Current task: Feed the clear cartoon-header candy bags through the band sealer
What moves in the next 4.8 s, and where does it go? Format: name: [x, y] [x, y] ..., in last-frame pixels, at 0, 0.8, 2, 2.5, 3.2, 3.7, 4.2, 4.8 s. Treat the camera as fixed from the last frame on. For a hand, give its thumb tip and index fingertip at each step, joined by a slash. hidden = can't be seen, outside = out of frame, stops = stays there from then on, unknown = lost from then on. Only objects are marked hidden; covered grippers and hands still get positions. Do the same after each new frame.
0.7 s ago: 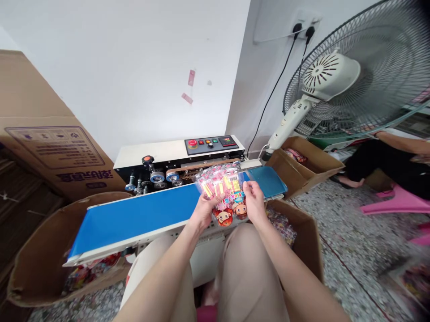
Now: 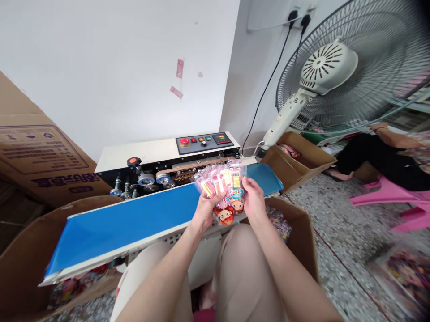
stack of clear cartoon candy bags: [222, 191] [219, 191] [212, 184] [214, 186] [216, 187] [215, 189] [215, 188] [185, 189]
red-haired cartoon candy bag: hidden [243, 171] hidden [145, 206] [145, 206] hidden hidden hidden
blue cartoon candy bag: hidden [235, 187] [245, 175] [213, 185] [162, 200] [162, 200] hidden hidden
red-haired cartoon candy bag: hidden hidden hidden hidden [232, 176] [188, 192] [188, 192] hidden
red-haired cartoon candy bag: hidden hidden hidden hidden hidden [240, 179] [238, 180] [68, 227]
left hand: [226, 194]/[222, 185] [226, 194]/[222, 186] [220, 189]/[214, 181] [221, 189]/[216, 182] [224, 190]/[219, 184] [224, 192]/[221, 185] [223, 190]/[218, 185] [194, 186]/[188, 184]
right hand: [244, 178]/[241, 181] [256, 170]/[252, 175] [251, 166]/[249, 170] [235, 169]/[234, 171] [238, 170]/[239, 171] [248, 171]/[246, 174] [238, 169]/[238, 172] [208, 175]/[210, 181]

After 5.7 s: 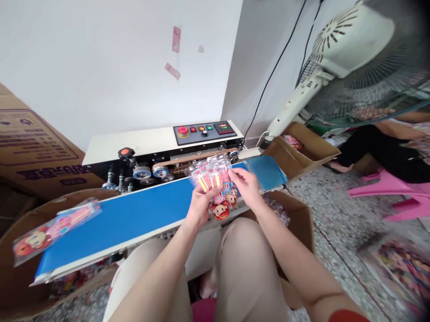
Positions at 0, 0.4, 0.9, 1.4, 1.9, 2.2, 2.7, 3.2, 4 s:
stack of clear cartoon candy bags: [214, 185] [218, 189] [225, 189] [228, 191] [223, 189] [222, 187] [218, 186] [215, 186] [213, 186]
red-haired cartoon candy bag: [212, 180] [163, 195] [163, 195] hidden hidden hidden hidden hidden hidden
blue cartoon candy bag: hidden hidden hidden hidden hidden hidden [251, 171] [214, 181] [119, 208]
left hand: [224, 187]/[219, 181] [228, 189]/[223, 182] [235, 193]/[231, 185] [242, 201]/[238, 192] [235, 193]/[230, 184] [233, 190]/[228, 183] [228, 186]/[223, 180] [226, 185]/[222, 180] [223, 181]/[219, 179]
right hand: [233, 172]/[230, 175] [243, 170]/[243, 174] [244, 173]/[245, 178] [243, 177]/[242, 179] [244, 177]/[244, 180] [241, 179]/[241, 182] [251, 160]/[255, 165] [238, 186]/[237, 182] [221, 191]/[224, 190]

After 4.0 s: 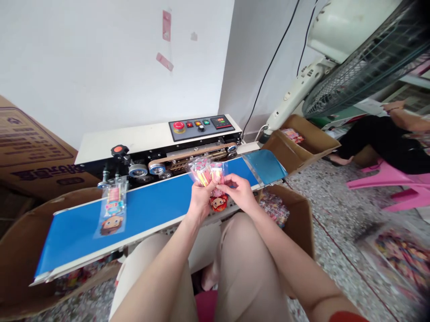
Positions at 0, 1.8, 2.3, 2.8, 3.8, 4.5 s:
red-haired cartoon candy bag: [218, 185] [93, 214] hidden hidden hidden hidden
red-haired cartoon candy bag: hidden [248, 167] [208, 178] [157, 192] hidden hidden
red-haired cartoon candy bag: hidden hidden [216, 186] [242, 165] [143, 199] [143, 199]
blue cartoon candy bag: hidden hidden hidden hidden [231, 171] [159, 194]
left hand: [220, 177]/[216, 175] [210, 171]/[209, 176] [221, 179]/[215, 176] [218, 177]/[217, 176] [223, 179]/[220, 178] [212, 170]/[213, 176]
right hand: [218, 187]/[222, 186] [248, 158]/[252, 162] [219, 186]/[222, 183] [243, 159]/[247, 161] [236, 166]/[240, 166] [239, 163]/[243, 164]

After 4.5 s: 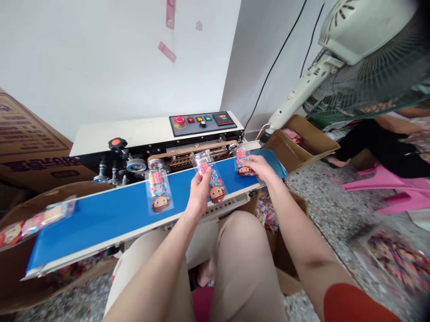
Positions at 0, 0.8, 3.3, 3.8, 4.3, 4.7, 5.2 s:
bunch of clear cartoon candy bags: hidden hidden [262, 208] [262, 207] [277, 203] [304, 196] [275, 216]
blue cartoon candy bag: [243, 162] [178, 185] hidden hidden hidden hidden hidden
right hand: [240, 162]/[243, 162] [240, 164]/[244, 167] [250, 213]/[258, 210] [252, 210]/[258, 207] [274, 202]/[280, 201] [304, 195]/[310, 191] [272, 222]/[272, 197]

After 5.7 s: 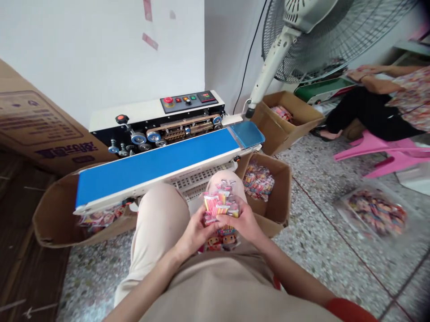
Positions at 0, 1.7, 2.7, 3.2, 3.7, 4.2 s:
bunch of clear cartoon candy bags: [221, 213] [208, 192] [201, 144] [199, 144] stops
red-haired cartoon candy bag: hidden hidden [228, 131] [197, 138] [152, 148] [152, 148]
blue cartoon candy bag: hidden hidden hidden hidden [212, 142] [224, 129]
left hand: [224, 222]/[219, 207] [218, 212]/[219, 192] [207, 143]/[205, 141] [205, 140]/[203, 137] stops
right hand: [219, 218]/[223, 201] [214, 192]/[222, 177] [231, 123]/[231, 126] [209, 135]/[213, 140] [212, 133]/[215, 139] [227, 123]/[228, 125]

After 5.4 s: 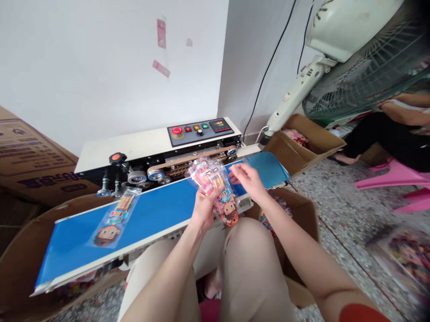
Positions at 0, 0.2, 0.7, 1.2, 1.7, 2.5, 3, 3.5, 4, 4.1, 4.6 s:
bunch of clear cartoon candy bags: [215, 190] [218, 190] [215, 190] [220, 191] [219, 192] [214, 194] [220, 191] [220, 196] [222, 202] [222, 196] [222, 196]
blue cartoon candy bag: hidden hidden [237, 169] [191, 187] [191, 187] [191, 187] hidden hidden hidden hidden hidden
blue cartoon candy bag: hidden hidden hidden hidden [247, 172] [189, 188] [189, 188] [189, 188] hidden hidden hidden
blue cartoon candy bag: hidden hidden hidden hidden hidden [249, 171] [213, 183] [171, 197] [171, 197] [171, 197] hidden
red-haired cartoon candy bag: hidden hidden hidden hidden hidden hidden hidden [246, 168] [201, 182] stops
red-haired cartoon candy bag: hidden hidden hidden hidden hidden hidden hidden hidden [227, 188] [238, 184] [231, 175]
left hand: [224, 186]/[221, 180] [225, 186]/[223, 180] [223, 186]/[221, 182] [225, 186]/[222, 181] [224, 186]/[223, 184] [218, 183]/[215, 182] [219, 182]/[221, 181] [218, 182]/[219, 182] [217, 181]/[220, 181] stops
right hand: [233, 168]/[231, 171] [232, 175]/[233, 179] [243, 157]/[243, 158] [234, 170]/[236, 174] [252, 157]/[251, 164] [247, 161]/[250, 167] [229, 178]/[227, 179] [248, 161]/[249, 164] [233, 182]/[229, 187] [245, 173]/[241, 177] [238, 164]/[237, 165]

